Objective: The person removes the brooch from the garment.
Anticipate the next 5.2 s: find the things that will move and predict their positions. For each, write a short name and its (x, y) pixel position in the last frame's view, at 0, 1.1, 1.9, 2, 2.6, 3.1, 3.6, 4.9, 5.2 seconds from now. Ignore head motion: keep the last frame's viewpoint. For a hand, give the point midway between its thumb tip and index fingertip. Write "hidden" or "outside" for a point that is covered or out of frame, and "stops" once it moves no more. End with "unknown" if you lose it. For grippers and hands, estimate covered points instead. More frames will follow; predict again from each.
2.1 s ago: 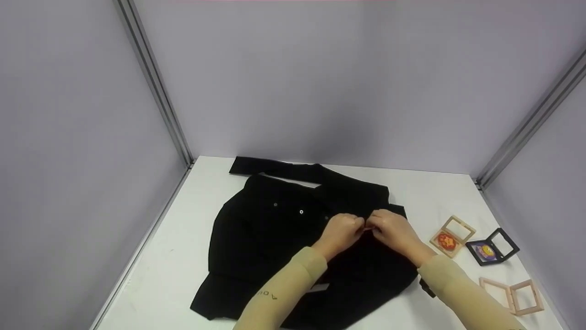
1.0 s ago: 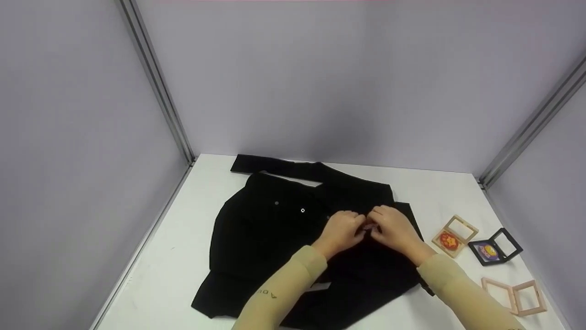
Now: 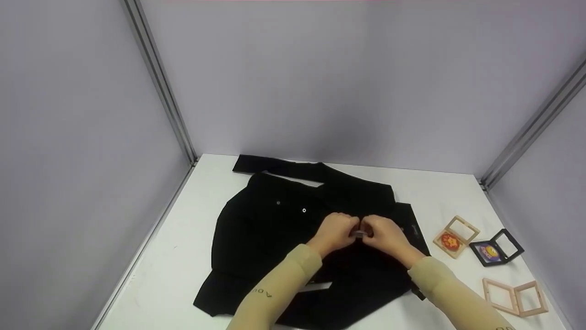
left hand: (351, 232) (349, 236) (345, 236) (345, 236) (345, 235) (346, 235) (342, 234) (332, 242) (324, 240)
right hand: (364, 234) (356, 238) (352, 238) (353, 238) (353, 235) (351, 233) (357, 235) (362, 237) (366, 238)

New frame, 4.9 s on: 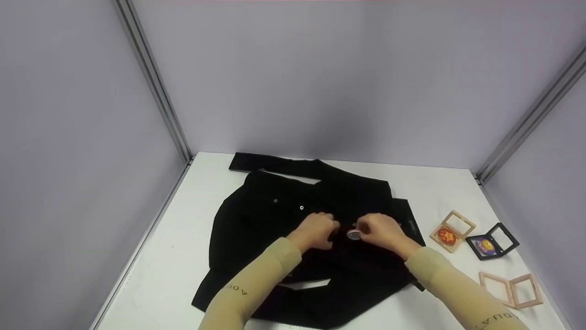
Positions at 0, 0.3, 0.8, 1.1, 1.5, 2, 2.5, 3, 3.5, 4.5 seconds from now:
round red and white brooch: (354, 235) (358, 233) (364, 232) (369, 230) (377, 228) (393, 229) (413, 232) (437, 241) (464, 245) (493, 269)
left hand: (330, 239) (322, 237) (308, 242) (303, 243) stops
right hand: (359, 234) (363, 234) (370, 232) (375, 230) (383, 228) (398, 229) (417, 232) (440, 242) (470, 249) (495, 272)

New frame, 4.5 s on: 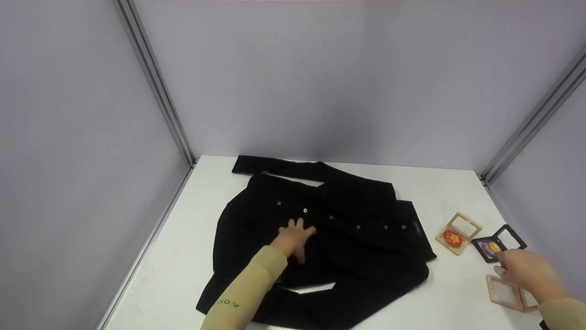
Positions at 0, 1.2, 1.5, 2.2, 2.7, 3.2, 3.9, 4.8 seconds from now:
round red and white brooch: (501, 271) (494, 278) (494, 278) (492, 279) (496, 280) (498, 281) (499, 285) (500, 288)
right hand: (503, 274) (495, 282) (496, 285) stops

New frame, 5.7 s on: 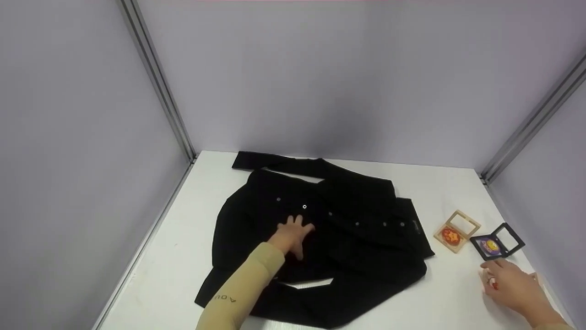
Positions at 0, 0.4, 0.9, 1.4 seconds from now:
right hand: (483, 277) (459, 260) (430, 244) (394, 227)

